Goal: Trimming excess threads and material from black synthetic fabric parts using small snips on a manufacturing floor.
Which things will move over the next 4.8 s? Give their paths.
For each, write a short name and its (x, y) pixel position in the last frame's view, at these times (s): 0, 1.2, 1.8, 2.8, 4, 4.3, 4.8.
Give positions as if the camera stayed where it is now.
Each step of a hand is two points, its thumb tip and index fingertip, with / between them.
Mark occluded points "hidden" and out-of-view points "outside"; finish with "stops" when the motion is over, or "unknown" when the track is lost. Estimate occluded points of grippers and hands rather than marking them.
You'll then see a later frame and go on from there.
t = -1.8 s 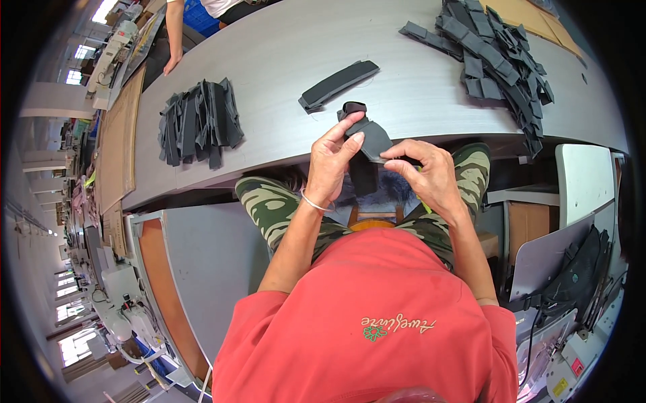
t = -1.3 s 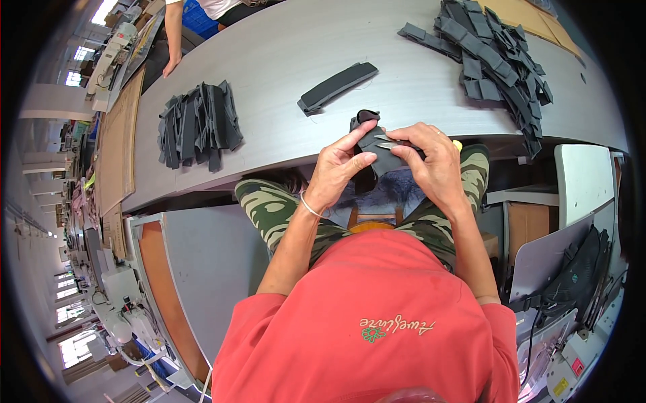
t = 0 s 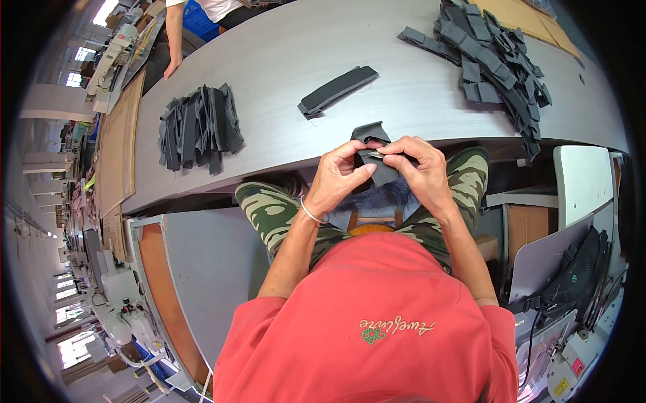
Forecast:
black fabric strap piece: (373, 153) (356, 155) (357, 164) (348, 147) (358, 161) (367, 148) (359, 157)
small snips with yellow cord: (392, 157) (397, 155) (386, 150) (400, 142) (368, 146) (401, 118) (382, 160)
left hand: (373, 168)/(376, 148) (362, 166)/(360, 128) (325, 138)/(356, 133) (359, 154)/(359, 147) (363, 158)/(348, 143) (371, 167)/(364, 138) (342, 141)/(353, 150)
right hand: (386, 160)/(384, 153) (389, 157)/(386, 150) (376, 155)/(378, 139) (391, 148)/(388, 131) (368, 148)/(363, 130) (380, 124)/(379, 125) (376, 167)/(360, 146)

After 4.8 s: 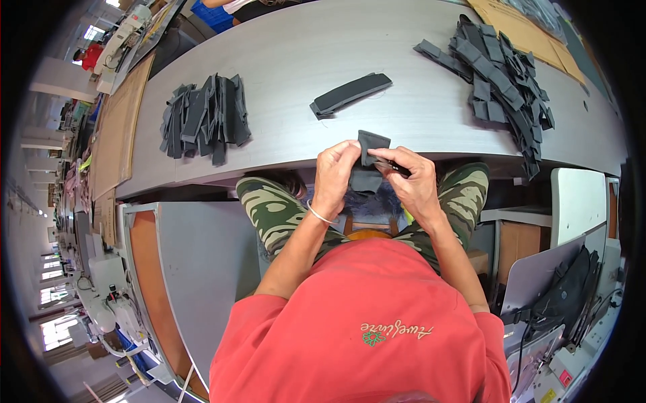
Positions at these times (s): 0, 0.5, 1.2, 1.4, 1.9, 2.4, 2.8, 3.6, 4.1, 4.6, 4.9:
black fabric strap piece: (369, 161) (366, 150) (359, 147) (358, 149) (361, 150) (353, 148) (356, 143) (361, 141) (366, 146) (383, 134) (370, 134)
small snips with yellow cord: (392, 166) (420, 145) (383, 170) (382, 172) (402, 165) (381, 184) (396, 174) (388, 150) (403, 145) (410, 140) (398, 151)
left hand: (354, 144)/(364, 154) (359, 162)/(362, 148) (358, 164)/(356, 153) (359, 165)/(357, 156) (359, 165)/(341, 144) (351, 154)/(350, 143) (358, 155)/(354, 142) (365, 163)/(363, 149) (368, 170)/(367, 160) (358, 141)/(345, 115) (376, 127)/(366, 113)
right hand: (385, 173)/(372, 150) (407, 154)/(400, 140) (381, 171)/(378, 160) (381, 173)/(379, 163) (379, 169)/(383, 165) (383, 188)/(373, 175) (380, 180)/(381, 162) (382, 156)/(383, 143) (387, 147)/(389, 135) (392, 150)/(396, 121) (385, 155)/(382, 129)

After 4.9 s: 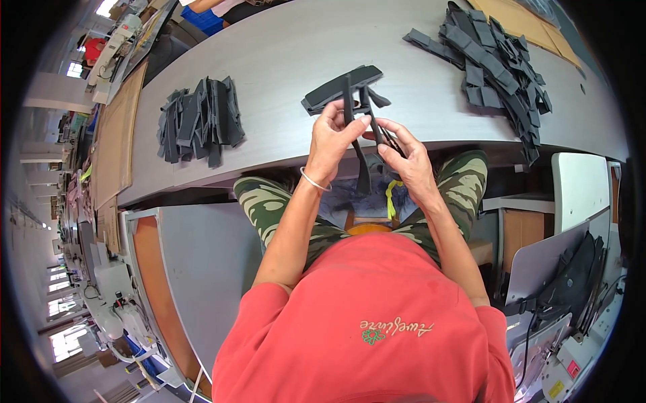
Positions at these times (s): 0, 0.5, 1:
black fabric strap piece: (361, 126) (377, 127) (380, 127)
small snips with yellow cord: (392, 142) (412, 129) (409, 137)
left hand: (367, 119)/(357, 106) (380, 122)/(373, 110) (385, 120)/(366, 120)
right hand: (378, 147)/(374, 121) (405, 131)/(408, 118) (410, 139)/(409, 132)

